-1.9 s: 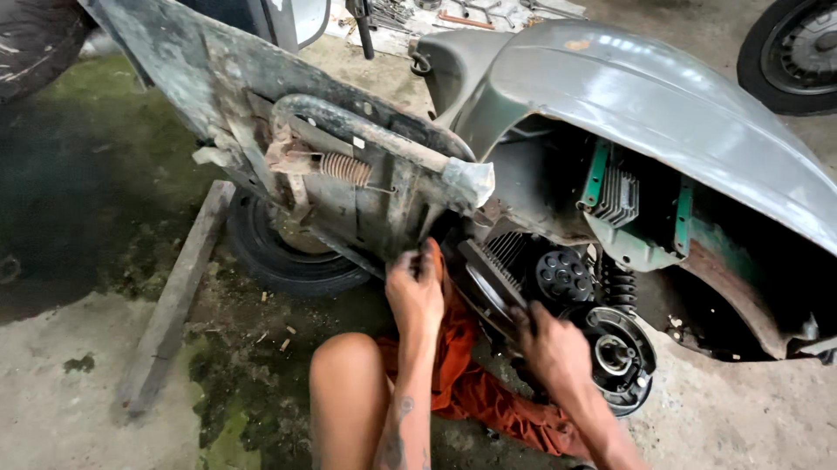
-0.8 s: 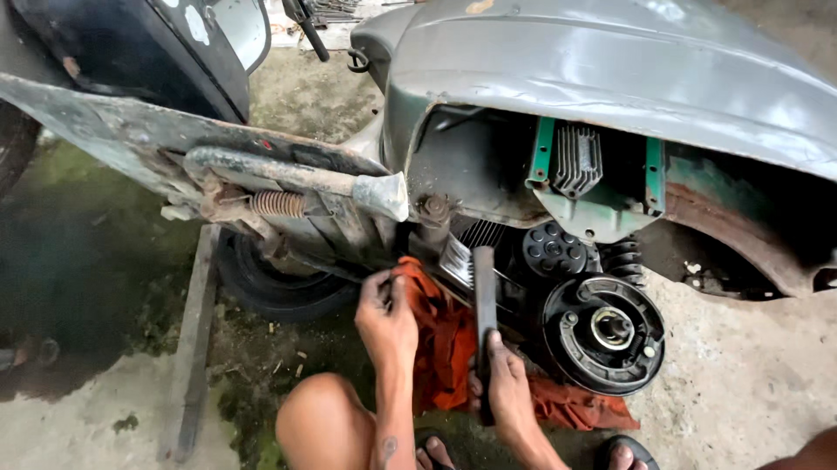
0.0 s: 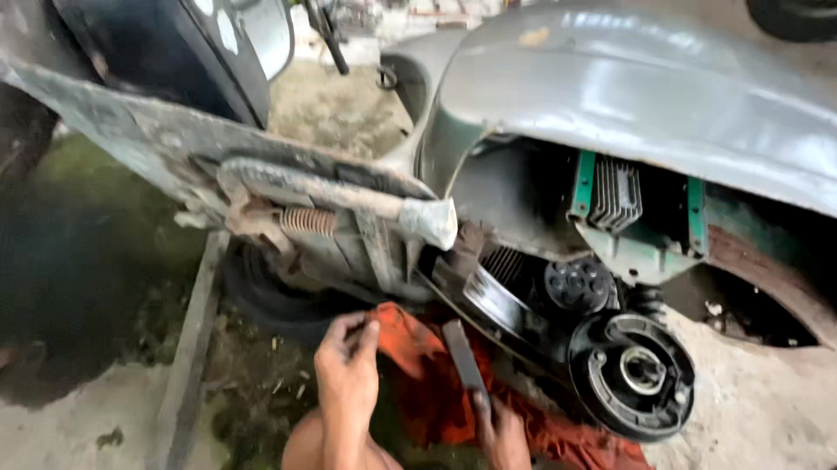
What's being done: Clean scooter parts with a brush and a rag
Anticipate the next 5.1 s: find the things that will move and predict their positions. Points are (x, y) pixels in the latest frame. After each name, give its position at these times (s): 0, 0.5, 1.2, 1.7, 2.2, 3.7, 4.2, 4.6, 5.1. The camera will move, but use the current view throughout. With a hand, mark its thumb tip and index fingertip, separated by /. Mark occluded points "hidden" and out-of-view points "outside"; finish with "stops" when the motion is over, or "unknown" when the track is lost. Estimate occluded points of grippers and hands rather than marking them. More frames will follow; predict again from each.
wooden wire brush: (472, 381) (497, 349) (514, 373) (533, 381) (585, 445) outside outside outside outside
orange rag: (434, 379) (469, 390) (503, 406) (504, 412) (527, 442) (494, 408) (469, 407) (478, 397) (546, 413)
left hand: (369, 319)/(370, 315) (414, 305)/(415, 301) (452, 285)/(443, 286) (479, 301)/(465, 298) (517, 403)/(546, 356) (470, 318)/(464, 333) (563, 353)/(569, 344) (562, 376)/(570, 358) (541, 370)/(574, 347)
right hand: (472, 382)/(474, 402) (506, 372)/(508, 389) (520, 393)/(521, 418) (534, 401)/(523, 402) (576, 424)/(566, 460) outside/(573, 452) outside outside outside

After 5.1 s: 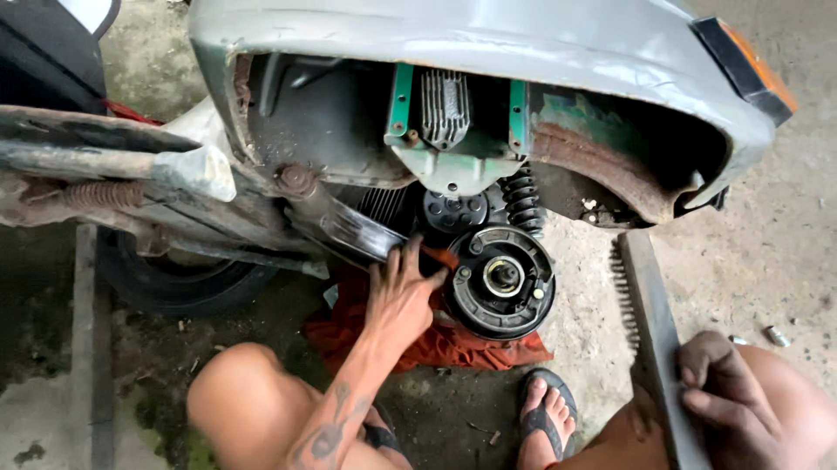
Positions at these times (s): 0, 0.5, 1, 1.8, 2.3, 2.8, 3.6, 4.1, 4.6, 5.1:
wooden wire brush: (662, 352) (568, 364) (554, 354) (558, 353) (554, 351) (550, 348) (547, 345) (542, 338) (537, 336) (544, 338)
orange rag: (425, 339) (427, 342) (417, 332) (437, 342) (378, 333) (374, 337) (371, 330) (371, 330) (379, 325) (385, 329)
left hand: (416, 302)/(447, 273) (415, 300)/(450, 272) (414, 275)/(451, 270) (415, 302)/(452, 258) (442, 357)/(454, 312) (434, 324)/(453, 287) (424, 310)/(458, 269) (413, 319)/(457, 289) (461, 365)/(456, 324) (476, 366)/(458, 321)
right hand: (676, 410)/(676, 391) (569, 361)/(554, 367) (564, 363)/(550, 352) (564, 354)/(541, 361) (563, 356)/(537, 361) (556, 354)/(535, 364) (552, 347)/(529, 351) (551, 340)/(526, 344) (547, 345)/(521, 350) (553, 347)/(527, 350)

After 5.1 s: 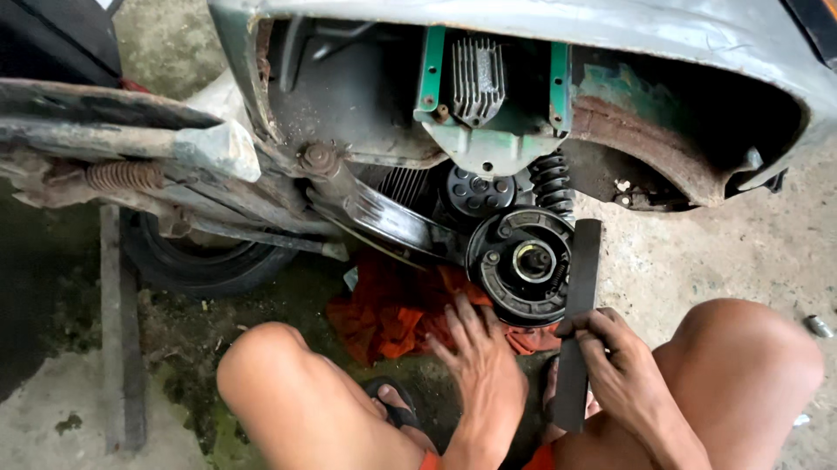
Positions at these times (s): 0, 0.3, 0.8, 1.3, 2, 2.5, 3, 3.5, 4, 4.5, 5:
wooden wire brush: (577, 325) (592, 329) (601, 328) (586, 325) (589, 323) (587, 323) (576, 316) (587, 318) (590, 320) (586, 320) (578, 319)
orange rag: (408, 313) (411, 320) (412, 317) (410, 316) (408, 315) (436, 329) (434, 321) (403, 317) (412, 312) (412, 318) (398, 319)
left hand: (502, 352)/(484, 306) (501, 355)/(480, 305) (507, 346)/(501, 327) (498, 342)/(505, 317) (479, 324)/(470, 280) (450, 276)/(489, 240) (449, 272)/(500, 254) (467, 302)/(470, 266) (473, 319)/(476, 291) (469, 231)/(473, 226) (469, 280)/(467, 283)
right hand: (586, 335)/(558, 337) (598, 340)/(572, 343) (608, 339)/(583, 341) (594, 334)/(569, 339) (596, 334)/(571, 337) (594, 333)/(566, 337) (582, 323)/(558, 328) (595, 326)/(572, 331) (599, 328)/(572, 331) (595, 324)/(568, 328) (586, 323)/(564, 325)

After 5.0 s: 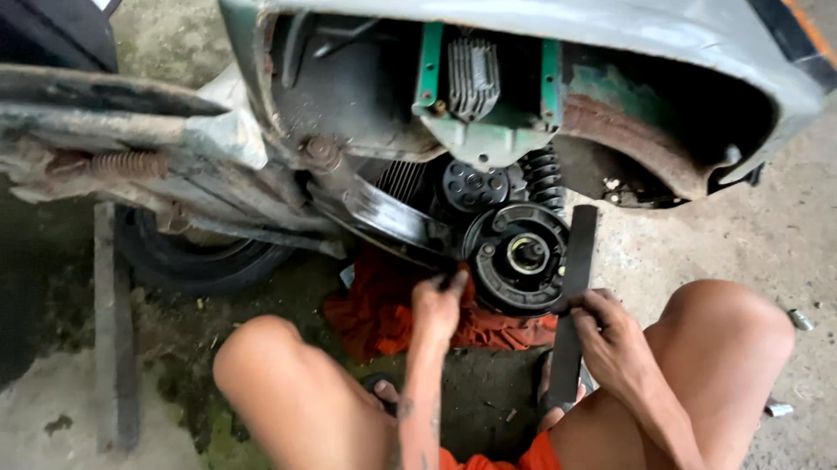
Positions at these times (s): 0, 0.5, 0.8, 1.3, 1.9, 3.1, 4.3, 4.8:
wooden wire brush: (572, 307) (583, 304) (579, 301) (576, 299) (573, 300) (623, 315) (600, 315) (592, 314)
orange rag: (396, 311) (397, 309) (394, 315) (403, 312) (406, 312) (431, 313) (419, 318) (403, 315)
left hand: (466, 272)/(464, 275) (426, 301)/(433, 301) (444, 281)/(451, 277) (475, 286)/(482, 286) (472, 281)/(469, 282) (572, 312)/(568, 313) (482, 334)/(494, 303) (459, 244)/(472, 225)
right hand: (579, 310)/(557, 313) (587, 314)/(567, 320) (587, 313)/(565, 317) (582, 311)/(561, 311) (578, 307)/(560, 314) (628, 325)/(602, 326) (607, 325)/(582, 328) (597, 323)/(574, 328)

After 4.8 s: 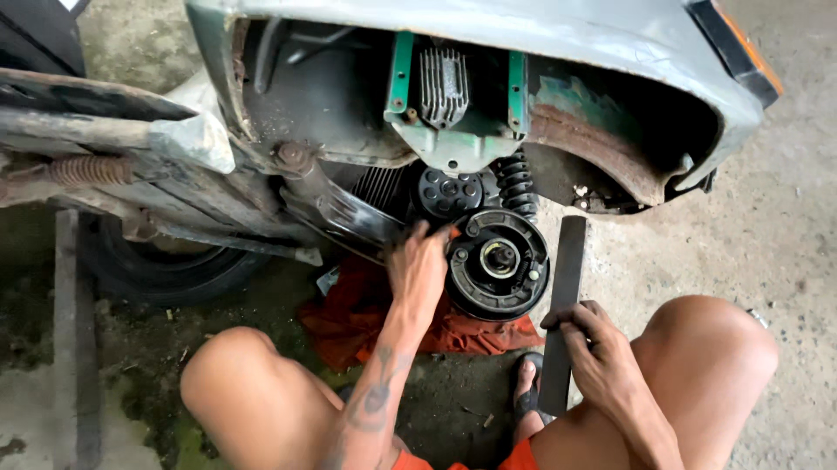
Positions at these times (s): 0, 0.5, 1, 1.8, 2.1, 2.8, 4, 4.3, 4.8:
wooden wire brush: (562, 315) (565, 309) (560, 309) (561, 312) (553, 309) (433, 331) hidden hidden hidden
orange rag: (379, 320) (420, 322) (401, 318) (398, 319) (393, 321) (351, 322) (459, 345) (449, 339) (457, 339)
left hand: (435, 249)/(447, 230) (437, 268)/(444, 250) (475, 348)/(478, 325) (465, 343)/(467, 316) (516, 356)/(512, 330) (374, 352)/(380, 363) (526, 384)/(511, 371) (527, 369)/(525, 369) (528, 369)/(520, 376)
right hand: (567, 323)/(545, 328) (570, 317)/(547, 323) (565, 321)/(550, 327) (566, 323)/(542, 327) (558, 320)/(537, 326) (450, 368)/(436, 356) (577, 342)/(582, 335) (544, 317)/(535, 294) (543, 346)/(532, 327)

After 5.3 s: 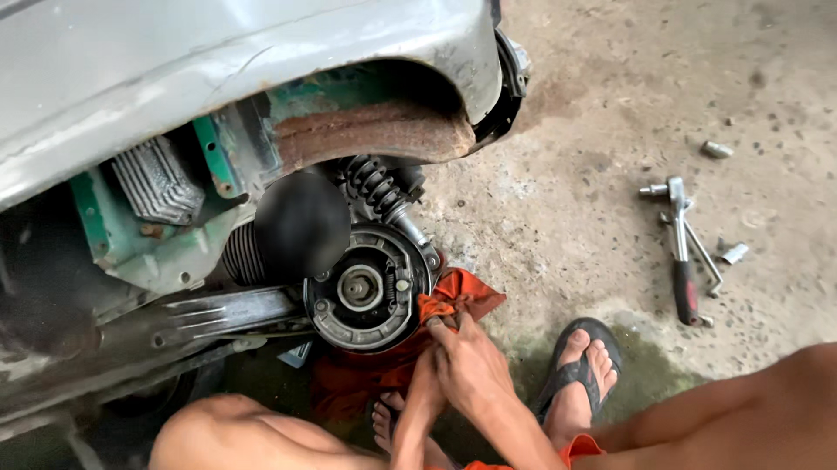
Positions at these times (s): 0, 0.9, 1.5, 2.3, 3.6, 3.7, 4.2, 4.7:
orange rag: (399, 352) (394, 342) (422, 336) (373, 385) (374, 382) (374, 381) (365, 383) (380, 376)
left hand: (457, 353)/(465, 344) (446, 327)/(455, 323) (446, 369)/(448, 387) (444, 351)/(443, 351) (466, 340)/(470, 347) (462, 344)/(469, 341) (443, 350)/(452, 353) (311, 361)/(334, 368)
right hand: (443, 348)/(431, 329) (436, 292)/(428, 284) (538, 269)/(516, 273) (463, 351)/(461, 362) (460, 284)/(417, 261) (462, 292)/(414, 266) (456, 314)/(419, 296) (419, 297)/(433, 284)

